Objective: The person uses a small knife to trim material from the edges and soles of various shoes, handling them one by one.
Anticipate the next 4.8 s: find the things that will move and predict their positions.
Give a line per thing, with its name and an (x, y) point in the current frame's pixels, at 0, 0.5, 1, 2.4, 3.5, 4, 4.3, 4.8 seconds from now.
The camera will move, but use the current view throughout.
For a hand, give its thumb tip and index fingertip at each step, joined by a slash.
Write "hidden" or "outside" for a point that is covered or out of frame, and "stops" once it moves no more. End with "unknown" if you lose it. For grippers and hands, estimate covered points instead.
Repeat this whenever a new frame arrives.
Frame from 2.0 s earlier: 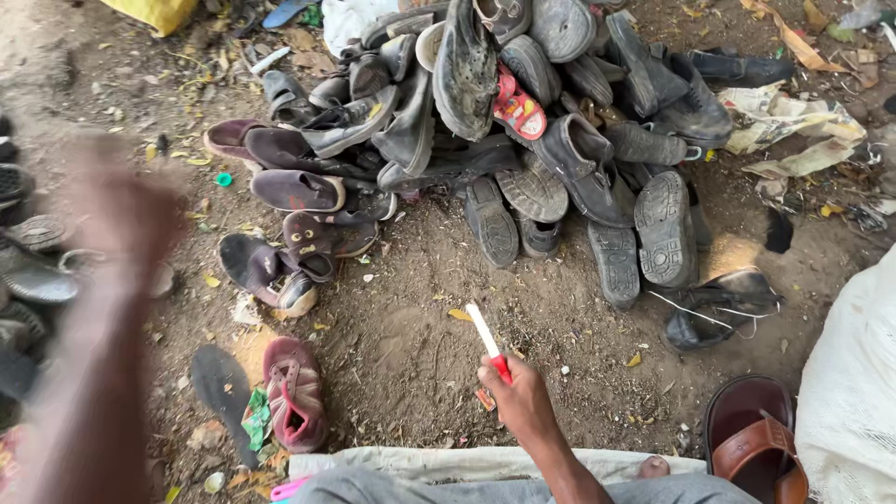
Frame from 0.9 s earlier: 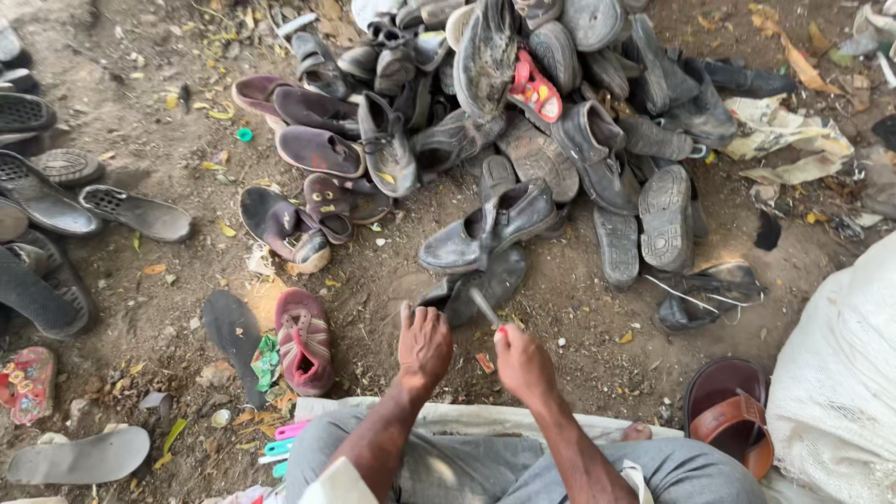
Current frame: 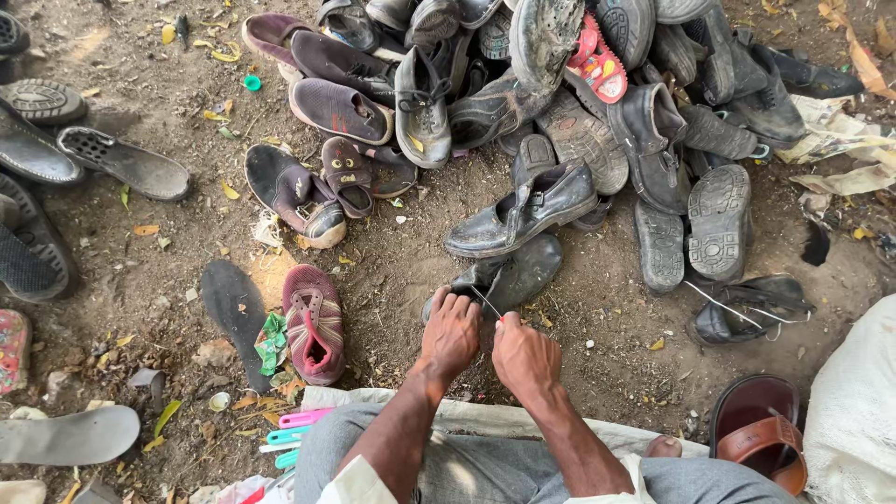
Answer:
small knife with red handle: (490, 307) (484, 309) (485, 312) (504, 344) (497, 320) (491, 325) (488, 335) hidden
black leather shoe with stitched sole: (501, 281) (503, 282) (505, 278) (514, 279) (516, 274) stops
left hand: (480, 317)/(475, 313) (485, 324)/(481, 325) (480, 322)/(471, 322) (483, 313)/(481, 309) (492, 309)/(489, 302) stops
right hand: (501, 321)/(508, 332) (503, 334)/(507, 336) (498, 332)/(501, 344) (508, 363)/(508, 374) (498, 329)/(494, 346) (490, 334)/(485, 346) (485, 348)/(478, 361) (471, 343)/(469, 358)

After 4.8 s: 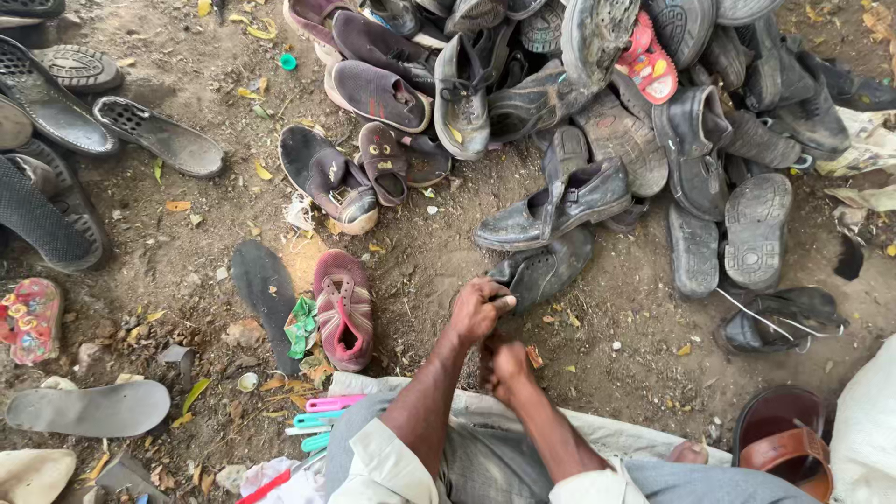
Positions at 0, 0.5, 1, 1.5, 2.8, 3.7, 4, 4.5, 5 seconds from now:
small knife with red handle: hidden hidden hidden hidden hidden (546, 373) (535, 381) (524, 394) (522, 376)
black leather shoe with stitched sole: (536, 273) (537, 279) (551, 281) (545, 284) (499, 279) (506, 287) (504, 293) (505, 295) (505, 288)
left hand: (513, 305)/(509, 301) (516, 305)/(514, 297) (531, 343)/(532, 338) (550, 345)/(547, 340) (560, 334)/(546, 326) (563, 328)/(549, 323) (563, 325)/(549, 320) (565, 319)/(549, 318) (562, 298)/(552, 305)
right hand: (489, 343)/(487, 358) (481, 356)/(477, 369) (526, 370)/(513, 378) (543, 371)/(539, 384) (544, 350)/(548, 354) (550, 390)/(553, 402) (536, 389)/(537, 398) (520, 400)/(524, 414) (519, 395)/(508, 400)

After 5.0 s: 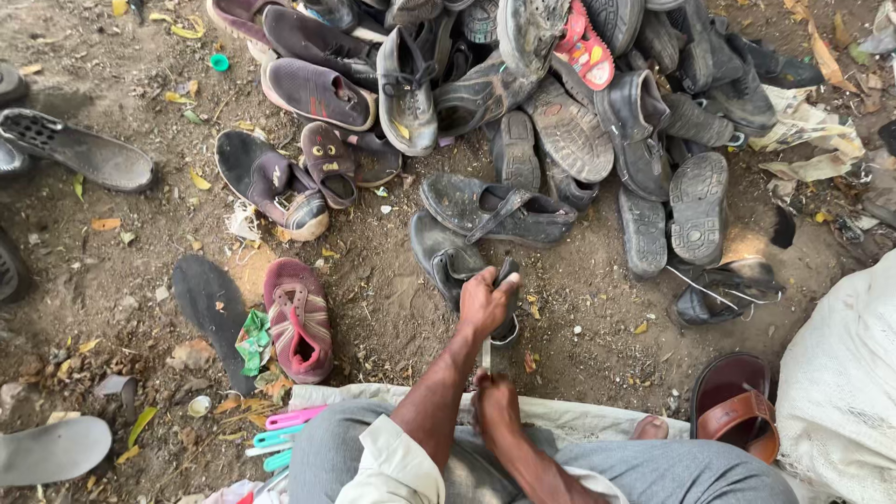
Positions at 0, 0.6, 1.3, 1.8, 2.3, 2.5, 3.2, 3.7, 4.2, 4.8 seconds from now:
small knife with red handle: (486, 360) (488, 343) (490, 325) (483, 321) (475, 323) (474, 327) (488, 324) (484, 309) (490, 314) (487, 327)
black leather shoe with stitched sole: (461, 274) (449, 280) (431, 303) (433, 311) (437, 302) (437, 300) (461, 316) (458, 322) (464, 316) (464, 312)
left hand: (516, 279)/(508, 287) (488, 306)/(480, 306) (490, 292)/(472, 299) (483, 282)/(466, 291) (467, 263)/(468, 267) (468, 260)/(468, 266) (493, 321)/(464, 301) (484, 312)/(465, 300) (474, 291)/(463, 294) (471, 291)/(461, 298)
right hand: (484, 379)/(474, 385) (487, 342)/(479, 351) (488, 336)/(488, 344) (481, 338)/(473, 334) (470, 346)/(460, 356) (469, 340)/(459, 354) (489, 324)/(489, 322) (485, 310)/(482, 310) (494, 327)/(495, 330) (489, 341)/(492, 343)

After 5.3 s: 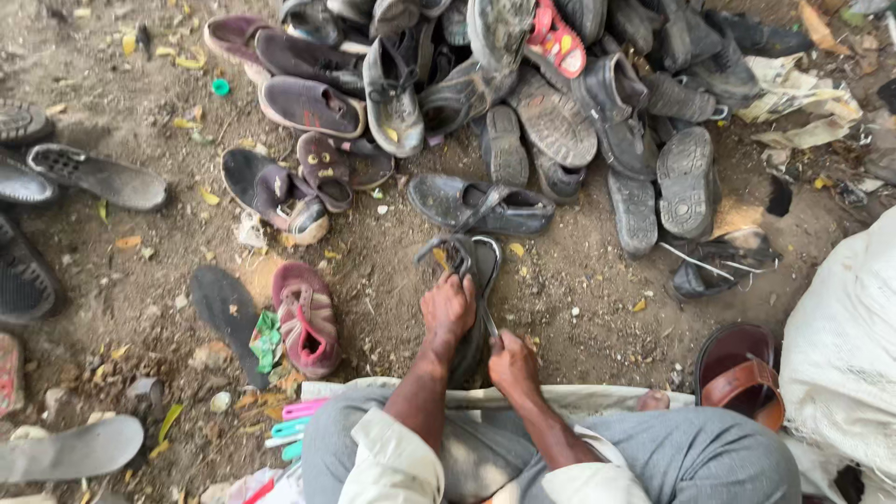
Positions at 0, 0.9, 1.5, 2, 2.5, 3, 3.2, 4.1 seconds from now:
small knife with red handle: (491, 326) (489, 356) (478, 404) (487, 402) (496, 401) (504, 399) (506, 383) hidden
black leather shoe with stitched sole: (466, 308) (466, 312) (462, 310) (464, 307) (481, 300) (478, 304) (486, 302) (480, 297)
left hand: (469, 283)/(460, 296) (468, 281)/(463, 293) (466, 279)/(461, 292) (512, 336)/(462, 271) (505, 305)/(464, 273) (501, 302)/(473, 277) (490, 296)/(462, 273) (472, 335)/(473, 325)
right hand: (494, 345)/(500, 351) (490, 361)/(490, 368) (483, 410)/(476, 421) (476, 384)/(476, 396) (509, 366)/(515, 368) (516, 415)/(512, 421) (509, 389)/(499, 397) (510, 405)/(513, 404)

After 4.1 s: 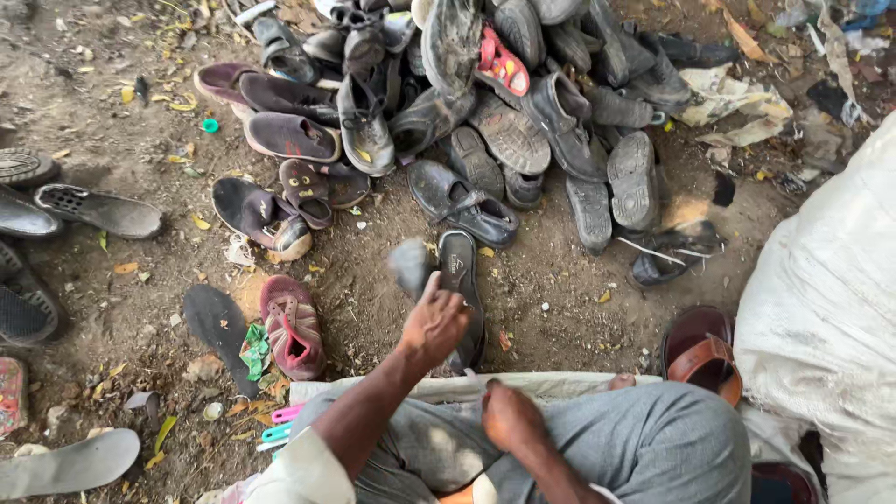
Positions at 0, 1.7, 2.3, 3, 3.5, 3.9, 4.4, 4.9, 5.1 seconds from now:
small knife with red handle: hidden (459, 306) (523, 304) (478, 327) (479, 338) (481, 320) (469, 332) (458, 329) (449, 326)
black leather shoe with stitched sole: (456, 298) (435, 290) (428, 292) (413, 281) (414, 288) (411, 288) (408, 289) (413, 288) (414, 286)
right hand: (490, 399)/(493, 398) (459, 324)/(457, 318) (515, 316)/(507, 322) (481, 327)/(484, 329) (475, 349)/(474, 359) (483, 331)/(485, 337) (470, 338)/(474, 346) (456, 337)/(455, 339) (451, 331)/(451, 337)

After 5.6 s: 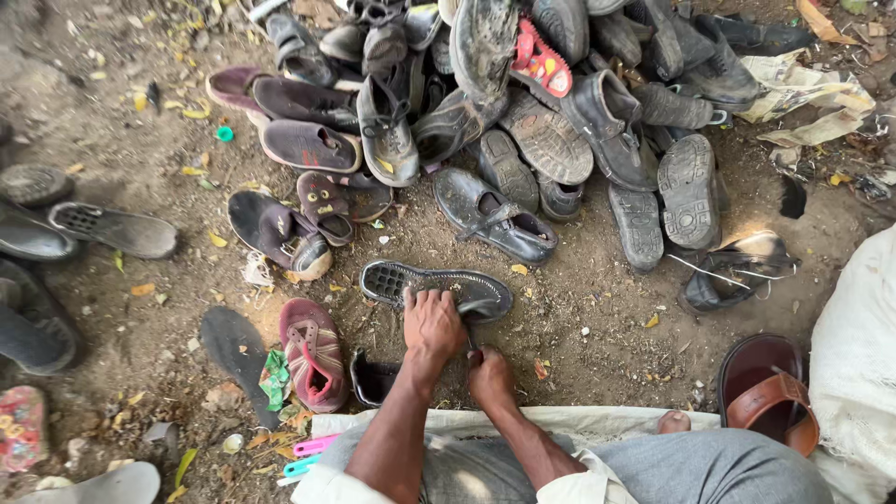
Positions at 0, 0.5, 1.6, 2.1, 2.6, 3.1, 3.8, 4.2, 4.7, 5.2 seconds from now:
small knife with red handle: (470, 344) (496, 322) (492, 322) (488, 342) (483, 362) (483, 390) (478, 379) (475, 383) (482, 370) (490, 355)
black leather shoe with stitched sole: (434, 297) (453, 337) (457, 336) stops
left hand: (453, 314)/(446, 299) (447, 304)/(443, 310) (439, 298)/(440, 283) (437, 297)/(439, 289) (442, 297)/(440, 287) (445, 299)/(443, 287) (442, 297)/(440, 288) (443, 297)/(440, 287) (444, 298)/(441, 292) (348, 301)/(335, 286)
right hand: (473, 350)/(476, 355) (505, 332)/(503, 335) (493, 333)/(495, 338) (486, 350)/(489, 353) (480, 360)/(485, 367) (484, 393)/(491, 399) (480, 386)/(484, 390) (477, 393)/(478, 399) (482, 417)/(489, 424) (496, 375)/(493, 381)

